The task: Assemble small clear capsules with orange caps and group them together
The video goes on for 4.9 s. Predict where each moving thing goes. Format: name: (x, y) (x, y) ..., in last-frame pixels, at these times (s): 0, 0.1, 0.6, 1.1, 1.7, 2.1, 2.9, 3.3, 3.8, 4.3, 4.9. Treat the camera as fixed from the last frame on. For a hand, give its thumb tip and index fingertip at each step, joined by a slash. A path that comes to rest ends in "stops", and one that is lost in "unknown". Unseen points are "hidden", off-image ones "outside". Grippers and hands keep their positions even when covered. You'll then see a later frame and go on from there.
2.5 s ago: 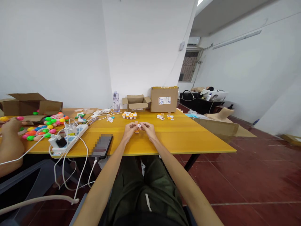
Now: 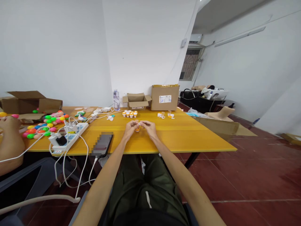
tiny white plastic part: hidden hidden (152, 130) (151, 131) (151, 131) (145, 125) (141, 123) stops
right hand: (139, 123)/(139, 123) (139, 123)/(138, 123) (152, 126)/(149, 125) (149, 130)/(148, 132) (149, 131)/(147, 131) (142, 125)/(144, 125) (139, 124)/(140, 124) stops

